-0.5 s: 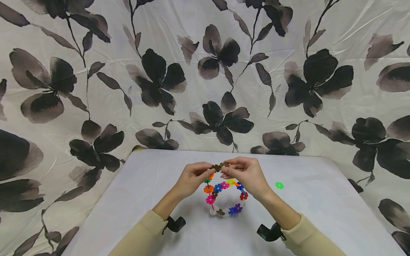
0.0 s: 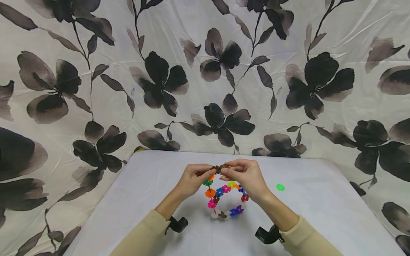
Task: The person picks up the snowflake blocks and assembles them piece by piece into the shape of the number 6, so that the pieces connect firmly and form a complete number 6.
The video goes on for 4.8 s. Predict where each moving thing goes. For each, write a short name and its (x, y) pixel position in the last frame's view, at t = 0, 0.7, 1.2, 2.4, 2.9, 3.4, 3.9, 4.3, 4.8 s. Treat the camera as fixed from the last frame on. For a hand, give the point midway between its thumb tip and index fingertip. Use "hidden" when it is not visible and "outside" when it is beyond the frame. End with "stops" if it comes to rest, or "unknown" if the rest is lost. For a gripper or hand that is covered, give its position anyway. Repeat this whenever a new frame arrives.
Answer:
light green snowflake block: (281, 187) (280, 186) (280, 186) (253, 169) (238, 168) (233, 168) stops
right hand: (217, 167) (248, 162) (274, 184) (248, 171) (233, 169) (229, 170) (229, 172) (229, 172) (232, 178)

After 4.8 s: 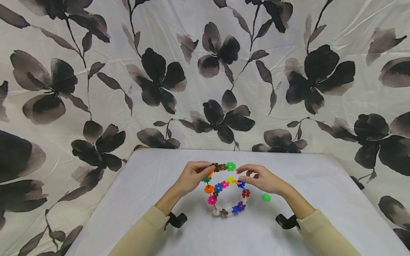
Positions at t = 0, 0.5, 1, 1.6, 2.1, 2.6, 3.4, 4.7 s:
multicolored snowflake block assembly: (224, 191) (226, 199) (229, 213) (228, 216) (228, 216) (231, 214) stops
light green snowflake block: (231, 166) (230, 163) (231, 178) (229, 181) (231, 181) (238, 178) stops
light green snowflake block: (267, 197) hidden hidden (266, 196) (255, 188) (246, 178) stops
left hand: (209, 168) (212, 166) (214, 178) (211, 181) (213, 181) (220, 178) stops
right hand: (231, 175) (236, 198) (241, 211) (260, 195) (250, 190) (241, 179) stops

